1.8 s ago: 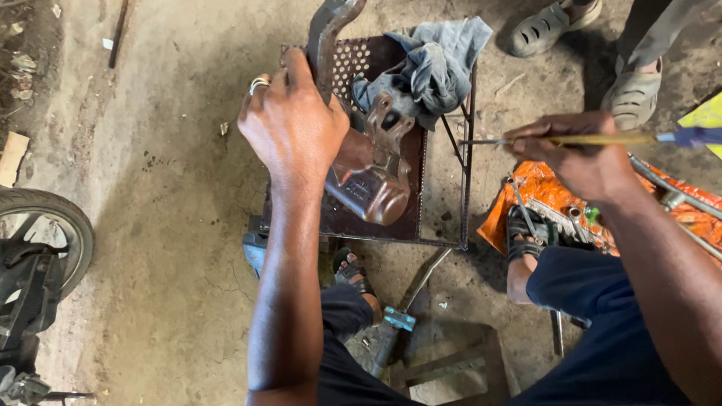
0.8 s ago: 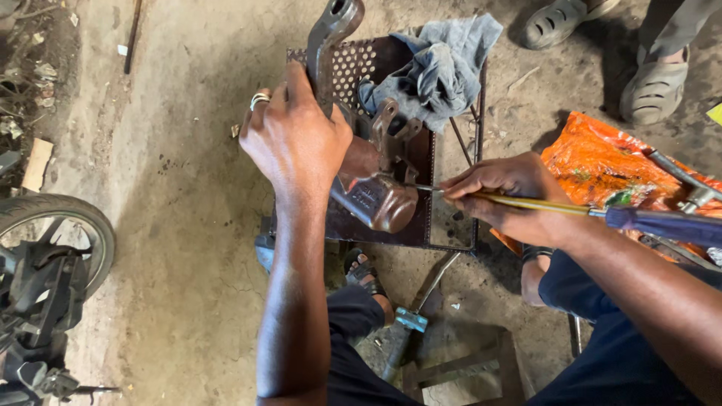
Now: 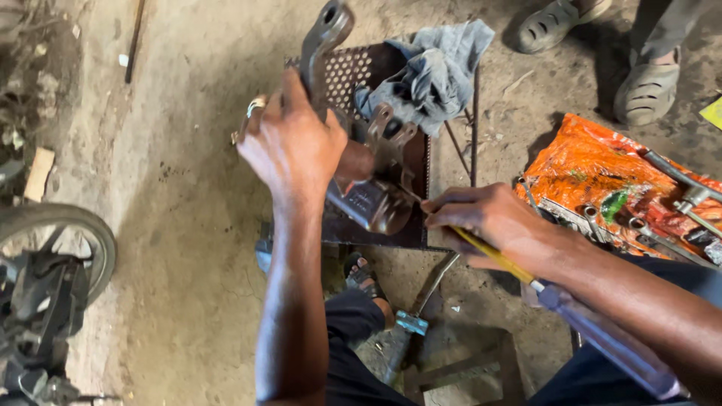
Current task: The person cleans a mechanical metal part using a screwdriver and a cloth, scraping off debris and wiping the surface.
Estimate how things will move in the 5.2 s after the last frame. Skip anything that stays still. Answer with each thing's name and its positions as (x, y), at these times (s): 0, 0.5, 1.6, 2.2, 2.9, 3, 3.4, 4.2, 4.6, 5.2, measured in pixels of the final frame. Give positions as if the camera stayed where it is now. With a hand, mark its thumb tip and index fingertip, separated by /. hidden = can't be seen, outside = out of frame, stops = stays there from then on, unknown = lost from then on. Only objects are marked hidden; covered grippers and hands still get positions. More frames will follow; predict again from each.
yellow screwdriver with purple handle: (525, 276) (520, 262) (484, 306) (473, 309) (451, 321) (446, 296) (480, 312) (567, 183) (481, 300) (594, 121)
left hand: (319, 107)/(294, 71) (326, 109)/(294, 74) (327, 102)/(303, 75) (321, 107)/(302, 81) (329, 111)/(302, 68) (332, 111)/(303, 67) (322, 109)/(304, 85) (330, 113)/(301, 76) (322, 108)/(297, 79) (316, 107)/(293, 72)
right hand: (456, 241)/(430, 221) (440, 218)/(427, 208) (434, 235)/(423, 219) (430, 243)/(419, 220) (421, 248)/(411, 216) (422, 253)/(410, 218) (434, 247)/(421, 223) (466, 183)/(456, 180) (431, 232)/(421, 213) (503, 138)/(499, 135)

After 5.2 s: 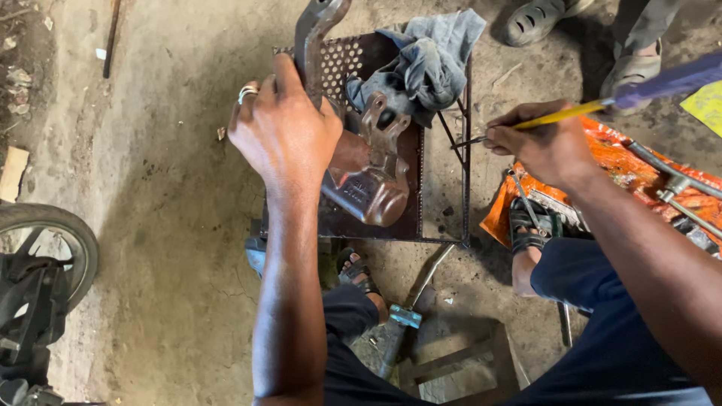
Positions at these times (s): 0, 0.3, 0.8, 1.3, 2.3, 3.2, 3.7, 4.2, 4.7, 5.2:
yellow screwdriver with purple handle: (581, 109) (606, 126) (571, 176) (549, 196) (529, 270) (453, 319) (484, 287) (537, 188) (504, 152) (450, 135)
left hand: (308, 101)/(284, 65) (314, 103)/(283, 63) (318, 106)/(288, 67) (314, 99)/(289, 66) (325, 101)/(296, 70) (323, 105)/(297, 76) stops
right hand: (493, 129)/(489, 127) (511, 126)/(500, 135) (463, 191)/(454, 181) (448, 193)/(442, 184) (456, 231)/(439, 214) (432, 236)/(411, 214) (429, 227)/(415, 207) (449, 177)/(440, 170) (423, 149)/(423, 149) (408, 149)/(405, 143)

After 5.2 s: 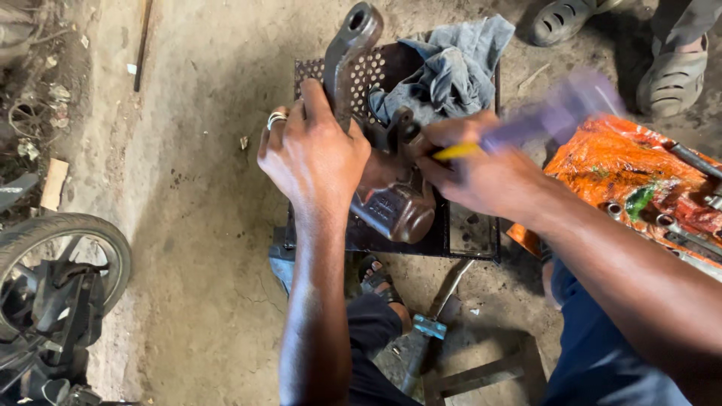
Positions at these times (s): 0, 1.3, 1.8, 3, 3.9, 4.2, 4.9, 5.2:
yellow screwdriver with purple handle: (474, 147) (590, 197) (533, 297) (575, 209) (561, 248) (586, 242) (581, 243) (554, 279)
left hand: (340, 120)/(314, 95) (333, 107)/(320, 97) (325, 106)/(314, 95) (333, 105)/(322, 92) (336, 108)/(320, 87) (331, 108)/(317, 90) (335, 112)/(313, 84) (336, 113)/(313, 85)
right hand: (429, 162)/(426, 156) (487, 205)/(477, 194) (472, 218)/(443, 212) (478, 198)/(470, 196) (468, 229)/(454, 219) (483, 203)/(466, 193) (479, 226)/(463, 223) (466, 233)/(450, 228)

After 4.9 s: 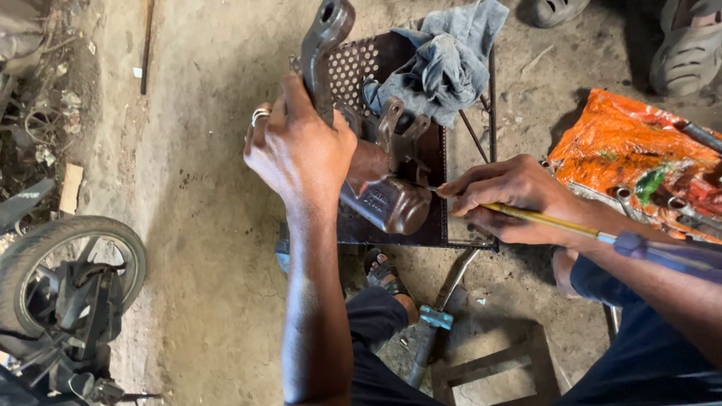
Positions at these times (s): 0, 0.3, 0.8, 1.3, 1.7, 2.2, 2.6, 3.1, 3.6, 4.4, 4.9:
yellow screwdriver with purple handle: (581, 230) (556, 267) (629, 131) (628, 111) (623, 158) (590, 202) (569, 217) (577, 221) (608, 178) (518, 305) (525, 296)
right hand: (475, 216)/(459, 213) (464, 222)/(448, 218) (543, 116)/(529, 129) (531, 145)/(521, 133) (496, 169)/(494, 161) (471, 196)/(463, 192) (472, 195)/(456, 186) (478, 177)/(469, 174) (503, 179)/(487, 184) (453, 225)/(446, 212) (452, 225)/(446, 210)

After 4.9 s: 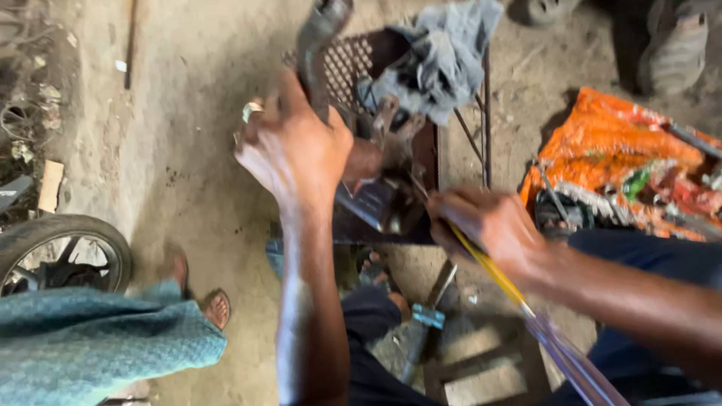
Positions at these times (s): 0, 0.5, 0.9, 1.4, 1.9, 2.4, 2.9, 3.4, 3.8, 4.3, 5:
yellow screwdriver with purple handle: (516, 295) (510, 299) (575, 230) (528, 259) (643, 133) (633, 107) (683, 67) (617, 22) (690, 73) (428, 385) (178, 254)
grey-blue cloth rag: (435, 62) (435, 62) (435, 62) (435, 62) (435, 62) (395, 74) (415, 61) (444, 65) (516, 63) (609, 84) (441, 207)
brown metal housing with lever arm: (362, 159) (364, 163) (364, 165) (364, 163) (327, 167) stops
left hand: (318, 97)/(288, 61) (325, 103)/(292, 66) (328, 113)/(298, 86) (328, 114)/(293, 88) (393, 133)/(367, 102) (459, 59)/(448, 54) (478, 87)/(481, 37) (514, 71)/(506, 58) (639, 94)/(639, 82) (479, 291)/(494, 277) (262, 206)/(280, 203)
right hand: (444, 224)/(438, 210) (442, 224)/(438, 213) (460, 205)/(453, 197) (459, 180)/(455, 177) (521, 86)/(527, 81) (509, 85)/(515, 80) (556, 44)/(568, 34) (570, 56)/(560, 36) (637, 53)/(596, 56) outside (436, 183)/(405, 170)

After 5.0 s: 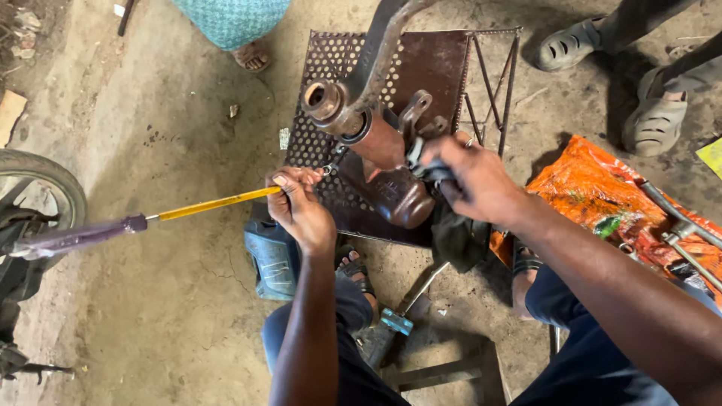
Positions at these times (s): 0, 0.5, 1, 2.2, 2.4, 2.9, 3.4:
yellow screwdriver with purple handle: (186, 211) (196, 200) (234, 159) (223, 127) (223, 118) (217, 117) (220, 108)
grey-blue cloth rag: (453, 209) (439, 182) (430, 170) (480, 174) (457, 183) (472, 154) (454, 172)
left hand: (281, 177)/(298, 178) (293, 174)/(312, 178) (310, 164)/(330, 168) (310, 165)/(330, 167) (313, 165)/(331, 167) (308, 166)/(328, 169) (309, 161)/(327, 162)
right hand: (452, 184)/(426, 167) (431, 182)/(422, 164) (431, 164)/(427, 149) (459, 124)/(463, 104) (434, 165)/(429, 150) (454, 127)/(455, 124) (445, 136)/(440, 120)

